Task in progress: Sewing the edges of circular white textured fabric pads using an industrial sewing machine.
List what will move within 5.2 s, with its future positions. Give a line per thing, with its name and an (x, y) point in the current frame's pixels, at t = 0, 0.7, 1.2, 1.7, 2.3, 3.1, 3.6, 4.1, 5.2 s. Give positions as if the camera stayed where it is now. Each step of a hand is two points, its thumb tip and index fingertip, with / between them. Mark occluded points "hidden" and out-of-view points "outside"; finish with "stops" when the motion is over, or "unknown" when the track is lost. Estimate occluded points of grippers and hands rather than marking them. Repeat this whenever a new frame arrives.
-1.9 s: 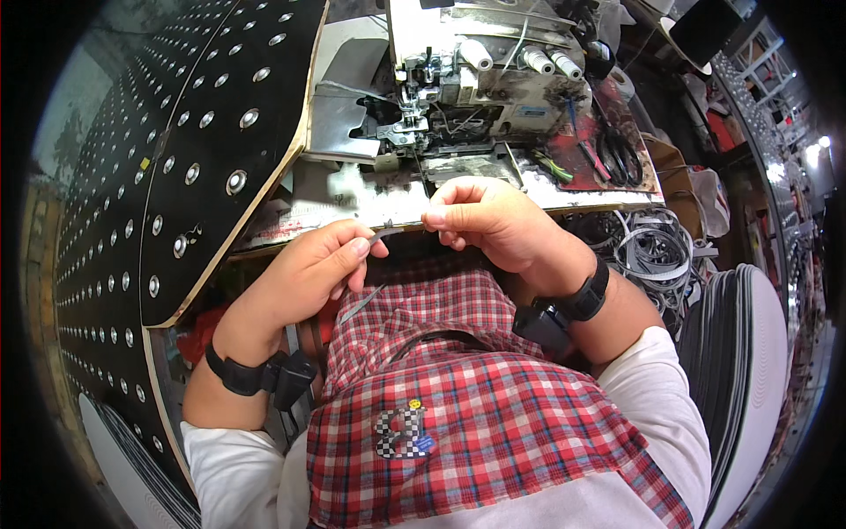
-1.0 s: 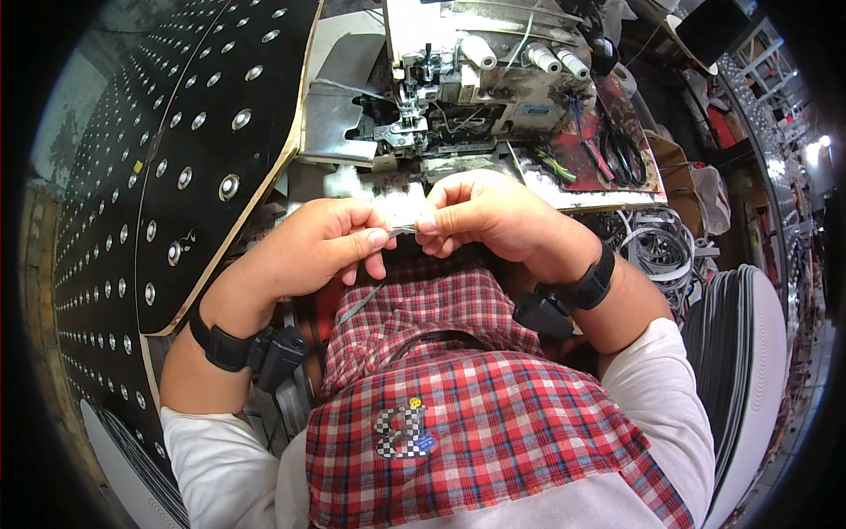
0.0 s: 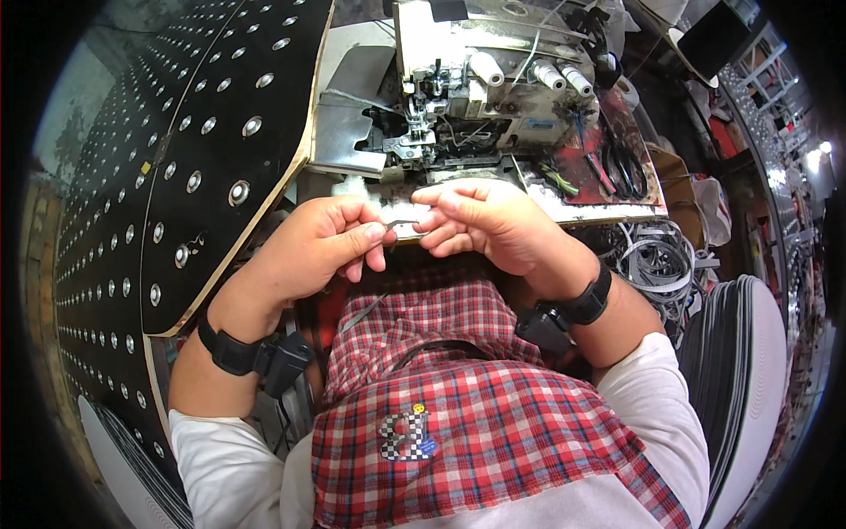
metal tweezers: (393, 225) (316, 85) (306, 77) (290, 62) (325, 135) (338, 131) (338, 134) (335, 136) hidden
black rectangular lamp: (448, 8) (441, 8) (411, 25) stops
left hand: (386, 230)/(390, 242) (314, 83)/(319, 91) (302, 83)/(308, 90) (287, 68)/(295, 75) (363, 116)/(362, 129) (369, 117)/(365, 134) stops
right hand: (446, 195)/(425, 203) (467, 45)/outside (466, 115)/(481, 74) (543, 217)/(544, 211) stops

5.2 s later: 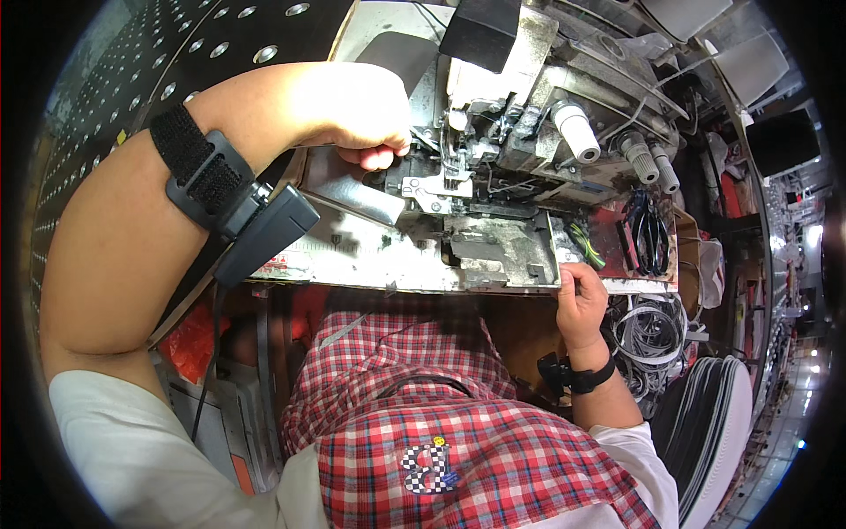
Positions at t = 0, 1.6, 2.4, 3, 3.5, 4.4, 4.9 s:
metal tweezers: hidden (384, 177) (400, 184) (411, 209) (410, 197) (389, 163) (350, 66)
green thread snips: (584, 245) (519, 242) (450, 205) (478, 172) (486, 167) (521, 176) (601, 276)
left hand: (401, 139)/(392, 154) (379, 172)/(369, 198) (383, 192)/(383, 214) (394, 211)/(390, 232) (393, 200)/(396, 222) (377, 166)/(372, 182) (339, 75)/(339, 88)
right hand: (561, 274)/(561, 271) (506, 265)/(503, 238) (462, 211)/(446, 230) (441, 177)/(437, 199) (445, 171)/(447, 198) (493, 178)/(493, 202) (590, 270)/(575, 277)

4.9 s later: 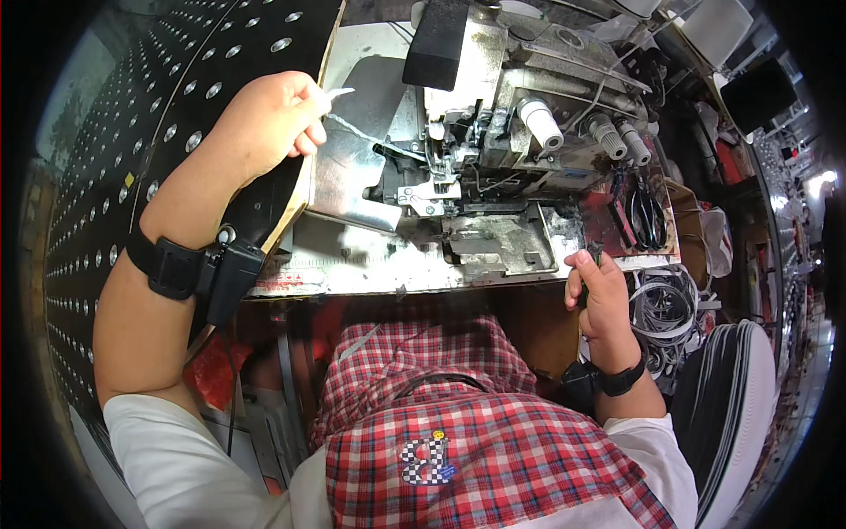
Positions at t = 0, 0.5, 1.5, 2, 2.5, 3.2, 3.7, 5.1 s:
metal tweezers: (330, 95) (312, 187) (311, 185) (309, 185) (308, 184) (308, 189) (310, 189) (295, 139)
green thread snips: (594, 255) (584, 255) (583, 251) hidden hidden (580, 249) (581, 249) (607, 234)
left hand: (322, 105)/(324, 116) (376, 157)/(377, 169) (384, 159)/(379, 173) (383, 153)/(381, 166) (381, 153)/(380, 169) (393, 163)/(377, 178) (390, 168)/(380, 183) (390, 165)/(385, 164)

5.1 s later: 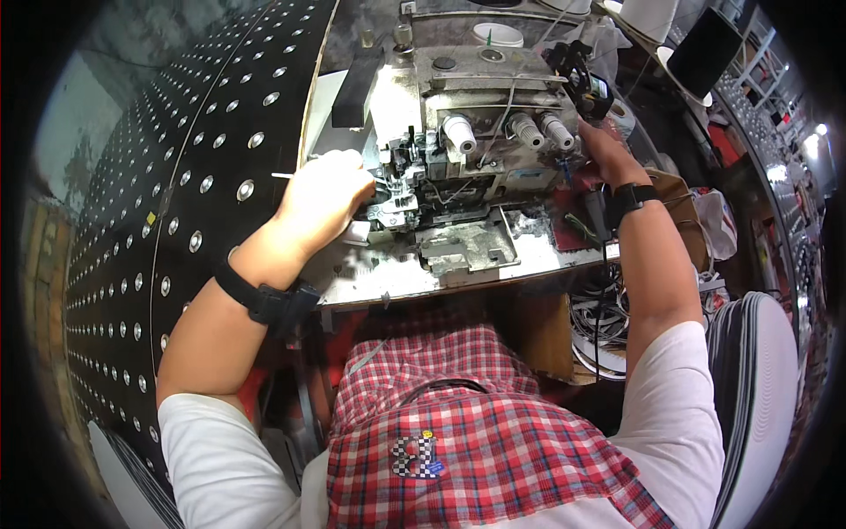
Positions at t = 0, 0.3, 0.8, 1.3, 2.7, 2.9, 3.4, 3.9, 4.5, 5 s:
metal tweezers: (287, 176) (293, 184) hidden hidden hidden (370, 179) (353, 227) (438, 275) (517, 223) (452, 258)
left hand: (366, 190)/(361, 190) (372, 189)/(369, 184) (380, 190)/(373, 180) (381, 186)/(368, 172) (376, 190)/(377, 172) (363, 183)/(368, 172) (338, 223)/(354, 205) (435, 281)/(448, 269) (414, 260)/(412, 261) (422, 258)/(422, 255)
right hand: (575, 115)/(560, 135) (588, 136)/(580, 131) (449, 213)/(449, 204) (421, 202)/(424, 194) (438, 203)/(440, 198) (452, 204)/(458, 199) (476, 232)/(487, 231) (469, 294)/(464, 247) (516, 241)/(508, 236) (467, 277)/(457, 271)

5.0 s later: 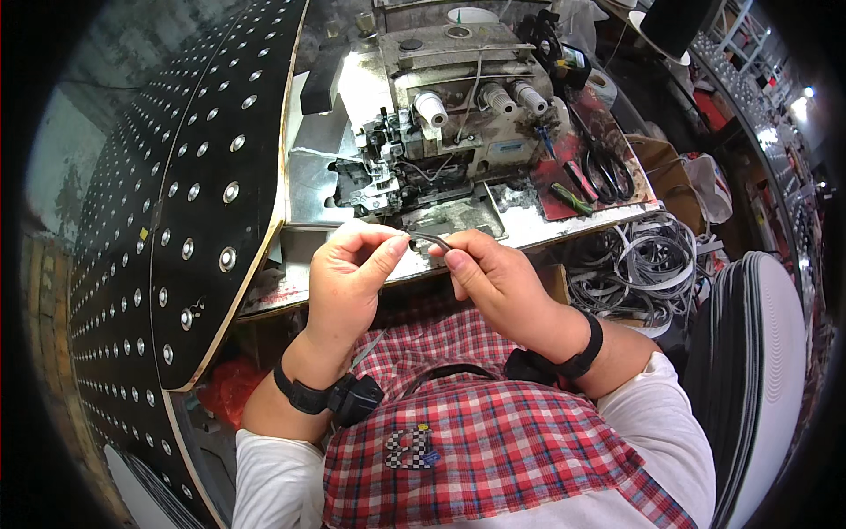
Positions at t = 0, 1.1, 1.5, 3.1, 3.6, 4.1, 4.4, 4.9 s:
metal tweezers: (434, 241) (430, 237) (426, 183) (415, 173) (414, 172) (413, 172) (415, 172) (442, 226)
left hand: (401, 243)/(402, 240) (408, 239)/(403, 228) (258, 141)/(259, 151) (245, 145)/(251, 144) (246, 146)/(251, 145) unknown
right hand: (450, 259)/(441, 254) (441, 250)/(439, 254) (442, 198)/(433, 211) (429, 183)/(421, 197) (426, 181)/(419, 195) (427, 179)/(419, 194) (427, 179)/(420, 194) (450, 205)/(451, 211)

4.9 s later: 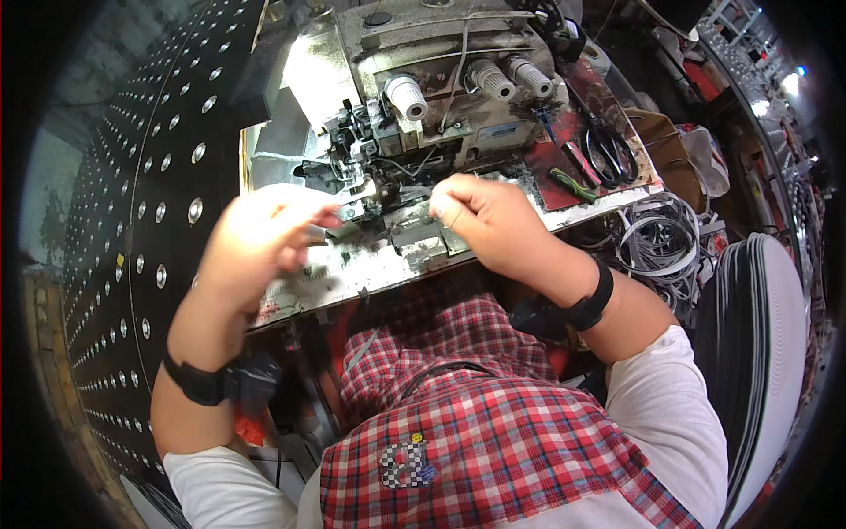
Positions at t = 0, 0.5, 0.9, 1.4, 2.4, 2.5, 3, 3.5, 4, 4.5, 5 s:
metal tweezers: (429, 225) (464, 286) (466, 199) hidden (540, 155) (536, 158) (434, 221) (296, 269) (293, 272) (326, 287) (518, 178)
hinged front machine cover with orange label: (423, 231) (423, 231) (438, 201) (439, 168) stops
shiny metal cloth plate: (279, 156) (279, 156) (279, 156) (279, 156) (279, 156) (279, 156) (279, 156) (276, 178) (300, 168) (310, 162) (319, 159)
pale thread chain: (283, 156) (283, 156) (283, 156) (283, 156) hidden hidden (320, 162) (282, 154) (289, 161) (301, 158) (311, 154)
left hand: (306, 200)/(321, 198) (407, 228)/(411, 233) (362, 267)/(362, 259) (376, 265)/(375, 257) (318, 171)/(313, 156) (319, 167)/(316, 151) (306, 160)/(297, 164) (256, 150)/(251, 150) (261, 161)/(254, 158) (263, 162)/(258, 161) (275, 159)/(265, 161)
right hand: (437, 204)/(437, 209) (463, 297)/(481, 281) (451, 218)/(472, 214) (419, 170)/(458, 153) (515, 176)/(529, 170) (523, 178)/(534, 169) (458, 258)/(459, 243) (326, 241)/(301, 225) (300, 244)/(291, 230) (335, 253)/(312, 236) (552, 193)/(548, 179)

